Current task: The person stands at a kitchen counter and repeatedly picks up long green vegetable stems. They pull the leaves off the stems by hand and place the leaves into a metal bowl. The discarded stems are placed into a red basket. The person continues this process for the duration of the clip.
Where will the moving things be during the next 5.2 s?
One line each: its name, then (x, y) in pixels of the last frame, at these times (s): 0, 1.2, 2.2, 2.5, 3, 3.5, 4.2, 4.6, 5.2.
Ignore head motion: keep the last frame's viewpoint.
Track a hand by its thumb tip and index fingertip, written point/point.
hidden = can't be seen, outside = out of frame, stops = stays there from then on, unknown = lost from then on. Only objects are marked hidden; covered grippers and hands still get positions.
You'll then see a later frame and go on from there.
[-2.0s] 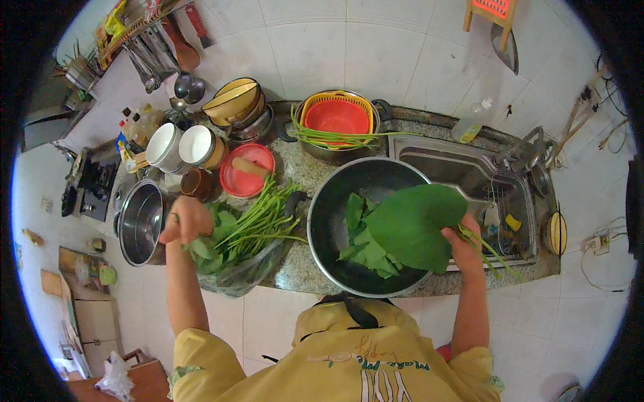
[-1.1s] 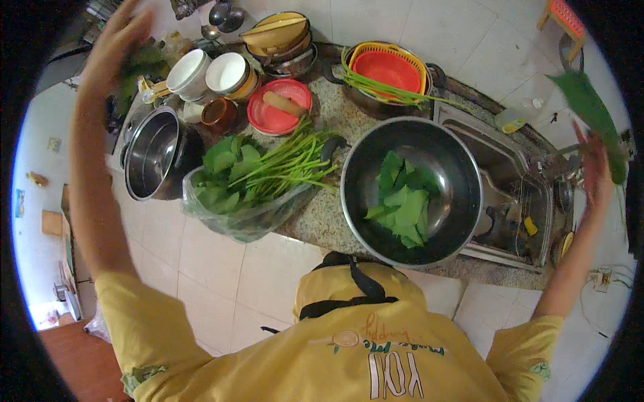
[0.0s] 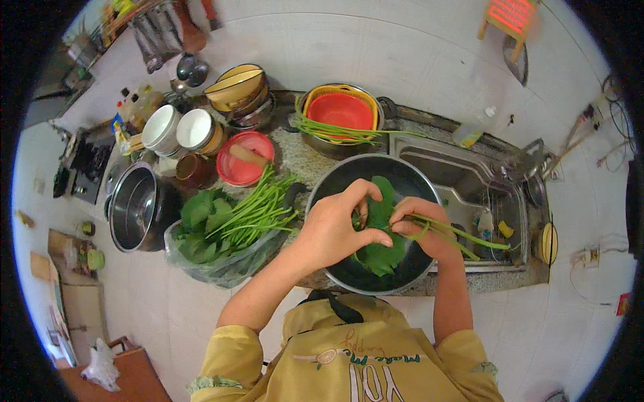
bunch of green leafy stems: (428, 224) (459, 207) (451, 203) (454, 206) (447, 213) (431, 211) (405, 215) (405, 220) (408, 224)
left hand: (387, 237)/(376, 202) (373, 235)/(379, 223) (364, 239)/(370, 241) (365, 213)/(366, 206) (415, 229)/(409, 222) (406, 220)/(406, 221) (394, 185)/(397, 178) (406, 201)/(411, 193) (402, 203)/(405, 201)
right hand: (394, 230)/(397, 223) (446, 194)/(441, 200) (433, 199)/(438, 190) (435, 206)/(441, 200) (429, 214)/(435, 208) (426, 213)/(424, 211) (407, 226)/(402, 216) (410, 222)/(398, 225) (401, 240)/(390, 240)

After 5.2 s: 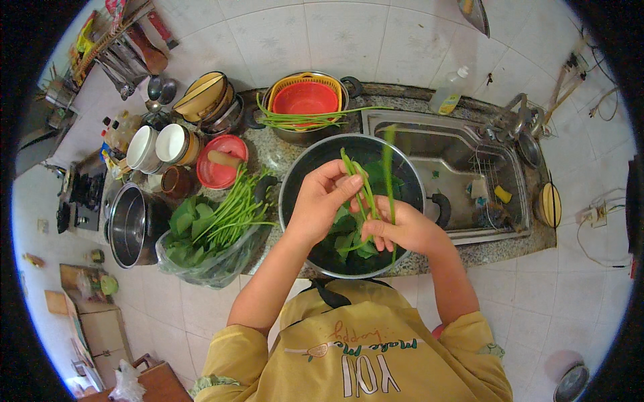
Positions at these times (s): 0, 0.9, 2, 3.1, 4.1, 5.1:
bunch of green leafy stems: (370, 201) (364, 195) (330, 159) (314, 119) hidden hidden
left hand: (358, 180)/(363, 177) (352, 177)/(356, 164) (302, 164)/(311, 150) (295, 125)/(293, 105) (233, 230)/(227, 221) (263, 214)/(270, 186)
right hand: (364, 218)/(356, 220) (371, 198)/(346, 213) (345, 168)/(339, 163) (343, 120)/(345, 111) (348, 191)/(344, 185) (279, 213)/(272, 197)

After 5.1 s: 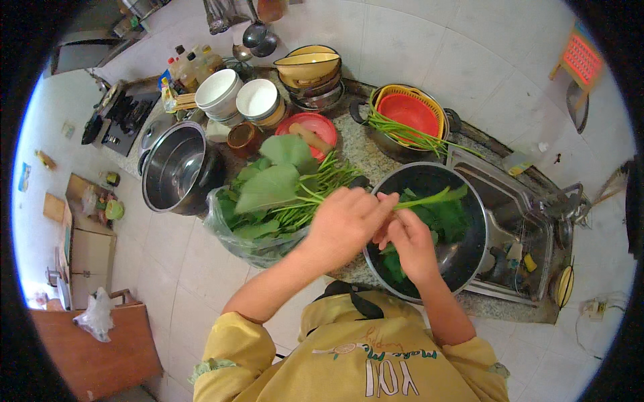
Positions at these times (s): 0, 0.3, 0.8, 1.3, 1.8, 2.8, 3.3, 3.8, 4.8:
bunch of green leafy stems: (372, 204) (434, 219) (495, 237) (508, 243) (504, 245) (492, 262) (503, 266) (513, 268) (529, 288)
left hand: (375, 220)/(396, 196) (395, 229)/(418, 196) (407, 244)/(420, 224) (418, 241)/(435, 211) (434, 239)/(441, 223) (459, 223)/(456, 222) (459, 223)/(458, 233) (469, 241)/(469, 220) (462, 235)/(467, 228)
right hand: (387, 223)/(380, 203) (447, 211)/(427, 211) (520, 235)/(508, 231) (528, 247)/(519, 245) (518, 244)/(511, 243) (464, 260)/(466, 246) (474, 263)/(477, 257) (485, 262)/(489, 257) (508, 275)/(515, 272)

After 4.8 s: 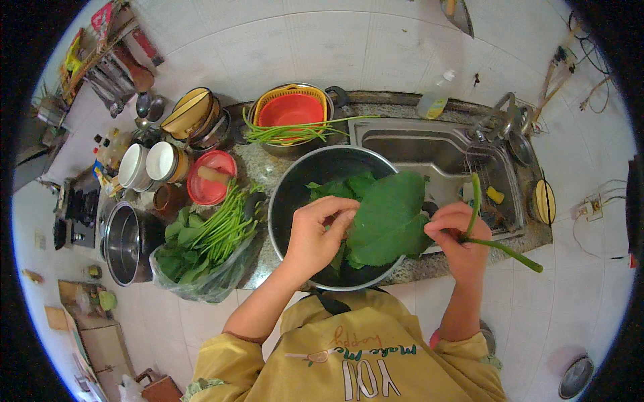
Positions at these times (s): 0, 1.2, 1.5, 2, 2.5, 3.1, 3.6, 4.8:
bunch of green leafy stems: (464, 237) (509, 244) (511, 244) (508, 236) (503, 232) (509, 225) (500, 225) (508, 235)
left hand: (349, 211)/(354, 202) (406, 171)/(412, 165) (418, 169)/(421, 152) (422, 175)/(422, 171) (432, 205)/(434, 202) (425, 193)/(433, 179) (457, 204)/(456, 212) (469, 207)/(466, 192)
right hand: (427, 232)/(433, 226) (486, 235)/(491, 231) (488, 236)/(495, 233) (485, 228)/(491, 225) (478, 224)/(484, 220) (485, 211)/(491, 210) (475, 213)/(483, 211) (481, 235)/(485, 238)

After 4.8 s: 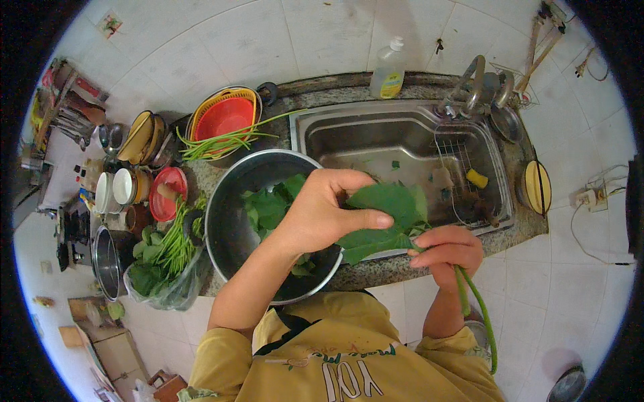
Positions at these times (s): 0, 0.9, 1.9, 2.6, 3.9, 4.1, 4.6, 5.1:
bunch of green leafy stems: (453, 261) (394, 248) (301, 242) (309, 229) (298, 236) (308, 238) stops
left hand: (386, 226)/(386, 204) (314, 224)/(311, 217) (258, 288)/(250, 277) (239, 271)/(247, 264) (210, 280)/(237, 253) (220, 279)/(238, 254) (224, 278)/(231, 250) (230, 281)/(228, 245)
right hand: (415, 256)/(418, 263) (358, 258)/(355, 258) (291, 213)/(269, 219) (319, 211)/(312, 214) (343, 213)/(326, 220) (349, 220)/(328, 226) (340, 221)/(324, 226) (327, 220)/(315, 221)

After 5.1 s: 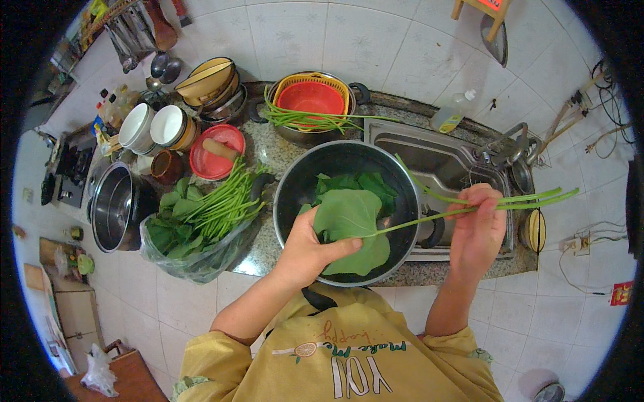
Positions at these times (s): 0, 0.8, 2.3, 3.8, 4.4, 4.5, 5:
bunch of green leafy stems: (475, 206) (467, 203) (463, 202) (518, 234) (495, 218) (493, 213) (488, 200)
left hand: (361, 245)/(360, 210) (358, 248)/(352, 205) (359, 240)/(354, 203) (437, 171)/(441, 159) (427, 227)/(431, 219) (423, 227)/(423, 227) (407, 234)/(398, 253)
right hand: (493, 199)/(473, 200) (487, 194)/(470, 198) (477, 191)/(462, 194) (537, 233)/(527, 228) (504, 211)/(490, 210) (503, 206)/(489, 206) (496, 192)/(482, 193)

